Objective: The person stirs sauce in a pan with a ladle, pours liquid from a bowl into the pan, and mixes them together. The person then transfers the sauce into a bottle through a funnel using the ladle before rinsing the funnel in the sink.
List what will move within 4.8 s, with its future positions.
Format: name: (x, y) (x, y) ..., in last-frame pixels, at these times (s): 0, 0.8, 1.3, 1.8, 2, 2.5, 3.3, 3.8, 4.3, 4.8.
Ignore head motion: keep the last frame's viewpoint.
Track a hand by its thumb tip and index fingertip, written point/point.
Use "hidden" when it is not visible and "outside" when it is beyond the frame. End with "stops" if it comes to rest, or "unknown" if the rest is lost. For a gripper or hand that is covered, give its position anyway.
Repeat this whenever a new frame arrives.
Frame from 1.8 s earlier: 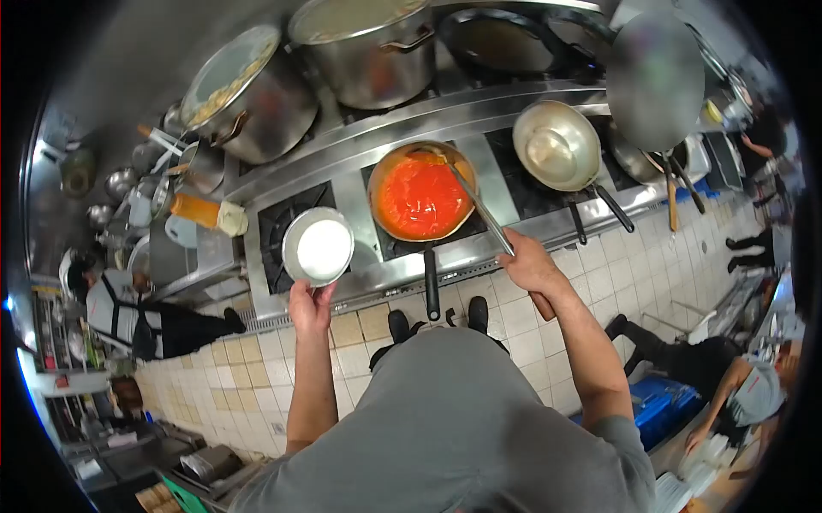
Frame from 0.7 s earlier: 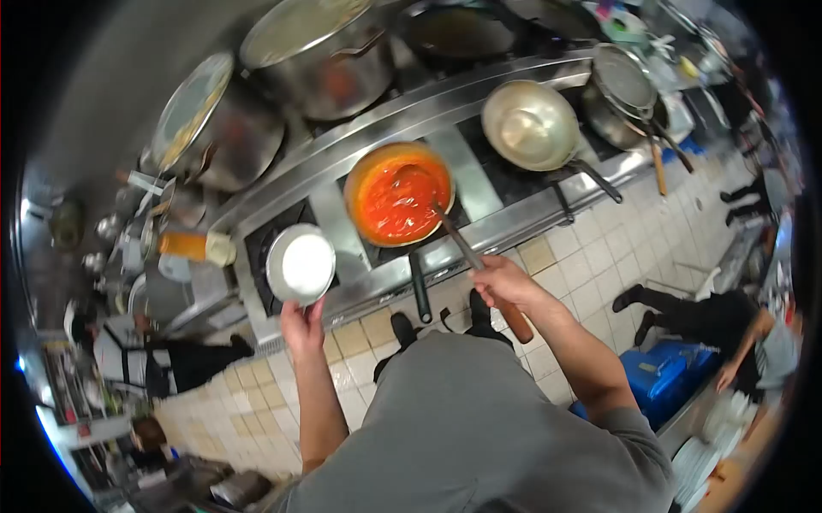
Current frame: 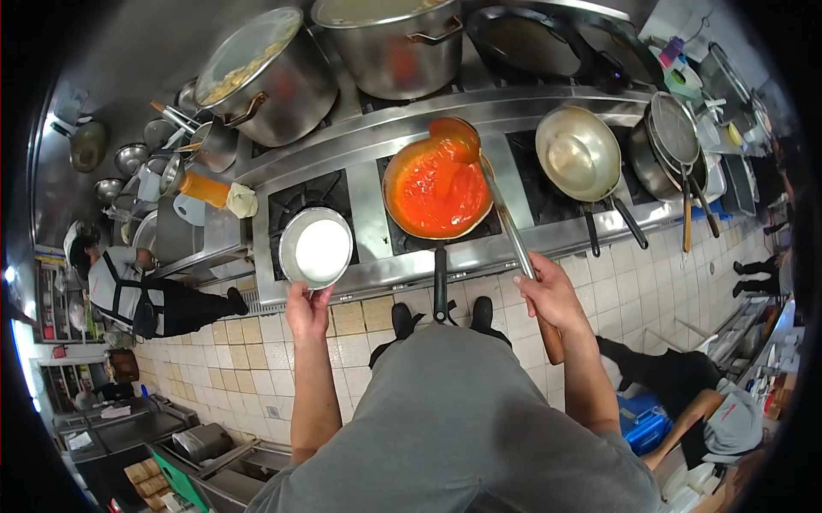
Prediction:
metal ladle with wooden handle: (500, 208) (459, 237) (500, 231) (507, 216) (494, 218) (473, 258) (506, 230) (487, 257) (494, 244) (503, 239)
small metal bowl of white liquid: (316, 248) (311, 252) (317, 248) (316, 252) (316, 256) (318, 253) (339, 236) (335, 239) (332, 246) (337, 240)
left hand: (304, 281)/(308, 274) (298, 285)/(299, 282) (302, 282)/(303, 278) (302, 286)/(304, 283) (303, 290)/(306, 287) (301, 287)/(308, 279) (339, 271)/(332, 260) (331, 270)/(329, 256) (337, 286)/(328, 269) (319, 268)/(328, 256)
right hand: (517, 282)/(512, 260) (488, 271)/(472, 269) (515, 287)/(506, 271) (517, 278)/(513, 254) (500, 267)/(501, 247) (504, 290)/(501, 296) (522, 295)/(521, 283) (501, 294)/(506, 307) (504, 287)/(504, 294) (516, 298)/(514, 275)

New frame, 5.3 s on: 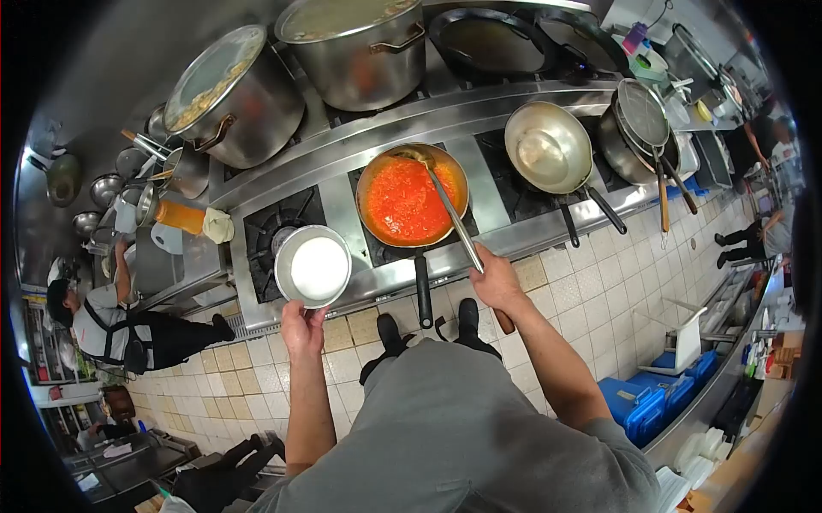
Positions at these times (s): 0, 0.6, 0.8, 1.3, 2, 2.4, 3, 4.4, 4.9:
metal ladle with wooden handle: (457, 223) (451, 249) (468, 248) (445, 238) (446, 237) (446, 237) (446, 237) (456, 254) (447, 239)
small metal bowl of white liquid: (312, 267) (321, 260) (327, 262) (328, 256) (309, 260) (315, 257) (329, 248) (339, 232) (336, 299)
left hand: (299, 300)/(300, 295) (305, 293)/(305, 288) (311, 296)/(318, 284) (316, 282)/(324, 273) (301, 289)/(303, 286) (306, 286)/(309, 285) (317, 278)/(320, 276) (322, 259)/(331, 251) (328, 334)/(331, 323)
right hand: (474, 270)/(474, 250) (482, 293)/(468, 285) (491, 296)/(486, 286) (460, 291)/(456, 277) (425, 294)/(409, 288) (431, 285)/(420, 278) (440, 294)/(435, 293) (468, 293)/(471, 271) (474, 293)/(473, 284)

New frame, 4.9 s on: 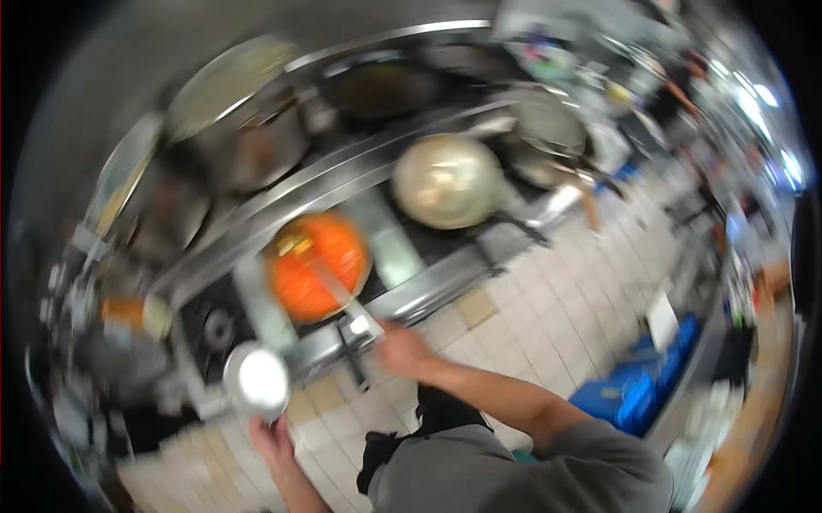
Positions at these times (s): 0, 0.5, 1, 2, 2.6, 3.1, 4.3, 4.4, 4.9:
metal ladle with wooden handle: (347, 301) (368, 284) (354, 296) (354, 296) (354, 296) (354, 296) (366, 289) (357, 298) (349, 319)
small metal bowl of white liquid: (257, 380) (267, 440) (277, 451) (292, 482) (284, 483) (279, 484) (226, 307) (234, 296) (250, 264)
left hand: (256, 414)/(259, 403) (272, 465)/(272, 462) (288, 486)/(290, 484) (298, 502)/(296, 500) (290, 505)/(288, 501) (283, 504)/(282, 499) (214, 337)/(215, 328) (217, 324)/(218, 322) (231, 286)/(231, 294)
right hand: (382, 350)/(381, 341) (395, 326)/(390, 298) (308, 444)/(299, 440) (352, 343)/(361, 337) (352, 344)/(359, 340) (370, 368)/(380, 354) (384, 345)/(381, 324) (368, 350)/(368, 336) (360, 364)/(355, 361)

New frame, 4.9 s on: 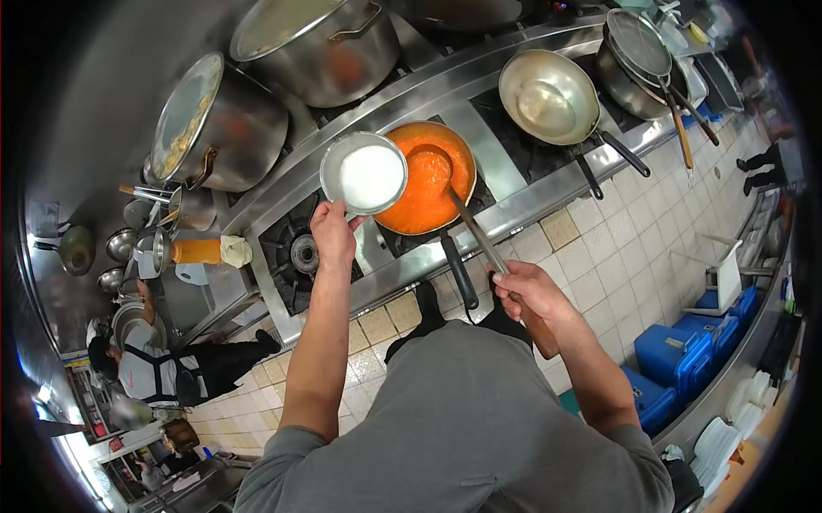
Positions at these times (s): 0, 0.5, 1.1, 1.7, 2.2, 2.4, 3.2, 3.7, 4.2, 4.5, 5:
metal ladle with wooden handle: (475, 231) (478, 210) (487, 227) (461, 227) (493, 224) (492, 210) (486, 228) (455, 213) (487, 221) (490, 199) (477, 234)
small metal bowl of white liquid: (363, 173) (363, 165) (363, 160) (361, 157) (358, 153) (357, 153) (356, 152) (359, 151) (352, 157) (339, 184) (306, 301)
left hand: (342, 199)/(341, 207) (339, 191)/(339, 199) (339, 188)/(339, 195) (336, 183)/(336, 192) (332, 180)/(333, 189) (332, 180)/(332, 188) (331, 179)/(333, 187) (333, 177)/(333, 186) (328, 184)/(332, 186) (325, 222)/(330, 212) (308, 336)/(311, 328)
right hand: (497, 277)/(488, 274) (499, 256)/(499, 250) (514, 285)/(503, 277) (485, 259)/(481, 260) (519, 280)/(513, 279) (520, 265)/(515, 252) (509, 281)/(500, 276) (479, 255)/(473, 256) (515, 282)/(506, 273) (526, 277)/(516, 247) (511, 260)/(510, 268)

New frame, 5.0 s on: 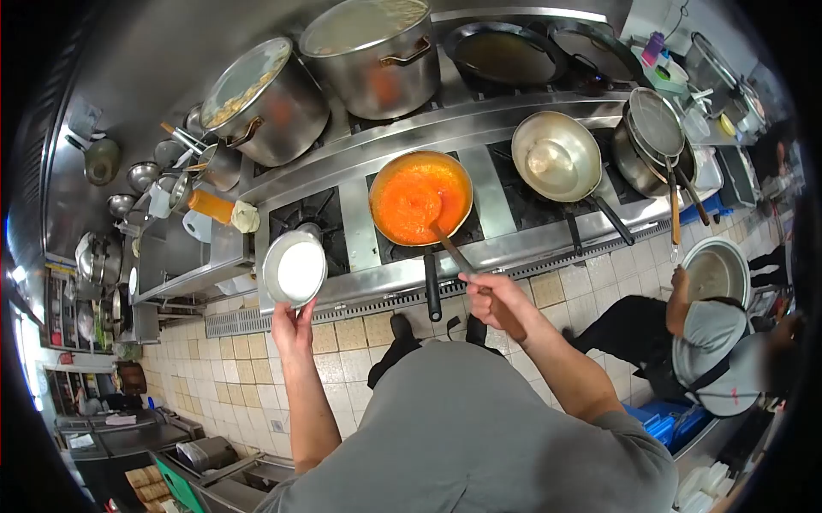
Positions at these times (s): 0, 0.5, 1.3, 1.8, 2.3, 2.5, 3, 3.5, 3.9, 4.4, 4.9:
metal ladle with wooden handle: (455, 254) (453, 247) (488, 210) (490, 228) (498, 254) (504, 218) (512, 187) (495, 237) (437, 249) (474, 229) (462, 224)
small metal bowl of white liquid: (294, 268) (259, 342) (341, 444) outside outside outside hidden hidden hidden hidden hidden
left hand: (286, 298)/(291, 292) (267, 357)/(271, 347) (348, 453)/(342, 444) outside outside outside (472, 497)/(472, 488) (442, 288)/(445, 293) (414, 286)/(415, 293) (406, 300)/(408, 306) (412, 276)/(421, 282)
right hand: (473, 276)/(471, 284) (470, 293)/(463, 282) (516, 246)/(509, 228) (507, 221)/(491, 234) (515, 245)/(511, 258) (521, 227)/(523, 231) (541, 214)/(529, 207) (519, 266)/(517, 269) (453, 273)/(443, 274) (485, 292)/(479, 267) (478, 285)/(484, 264)

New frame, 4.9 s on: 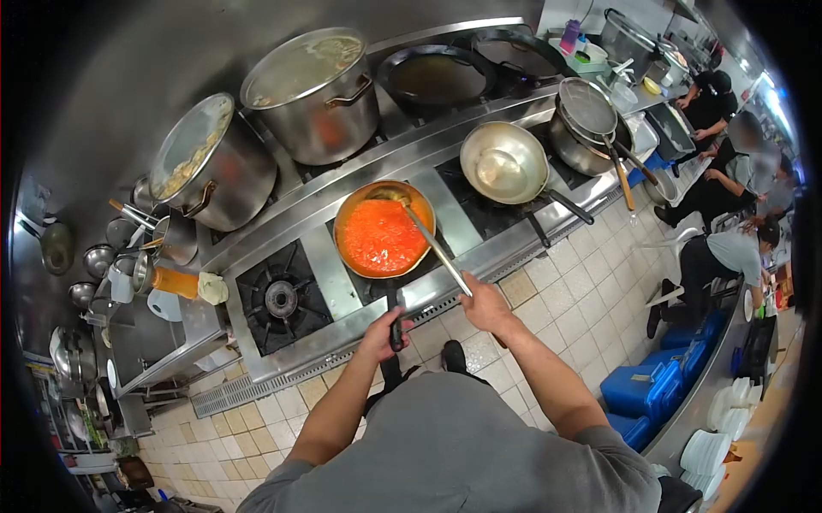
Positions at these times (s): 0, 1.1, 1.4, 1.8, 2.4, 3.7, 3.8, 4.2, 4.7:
metal ladle with wooden handle: (434, 246) (433, 253) (426, 258) (442, 277) (427, 288) (396, 292) (402, 297) (422, 275) (430, 302)
black-handled pan of orange sauce: (384, 230) (373, 237) (372, 237) (386, 242) (398, 242) (360, 244) (359, 245) (357, 244) (365, 240)
left hand: (397, 309)/(406, 313) (375, 320)/(383, 326) (372, 323)/(381, 328) (370, 329)/(379, 337) (359, 334)/(365, 336) (381, 319)/(384, 325) (378, 323)/(383, 328) stops
right hand: (466, 298)/(465, 278) (456, 325)/(448, 299) (450, 321)/(444, 292) (452, 322)/(455, 310) (434, 325)/(435, 333) (422, 321)/(413, 320) (426, 326)/(418, 326) (446, 330)/(442, 309) (472, 348)/(464, 325)

